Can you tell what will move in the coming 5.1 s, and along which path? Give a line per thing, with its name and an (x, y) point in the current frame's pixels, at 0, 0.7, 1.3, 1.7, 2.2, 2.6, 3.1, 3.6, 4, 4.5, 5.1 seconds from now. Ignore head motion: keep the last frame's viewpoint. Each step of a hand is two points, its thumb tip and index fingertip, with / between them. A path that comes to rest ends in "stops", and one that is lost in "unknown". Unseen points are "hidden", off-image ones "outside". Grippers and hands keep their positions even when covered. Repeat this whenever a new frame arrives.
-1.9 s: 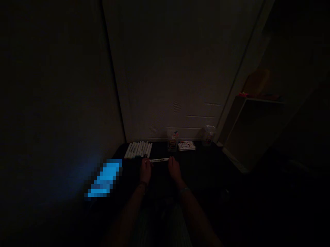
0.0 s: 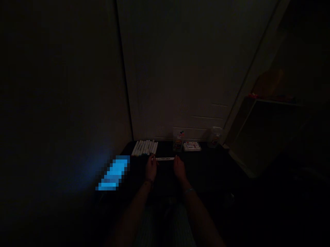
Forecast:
left hand: (156, 158)/(156, 155) (155, 157)/(157, 163) stops

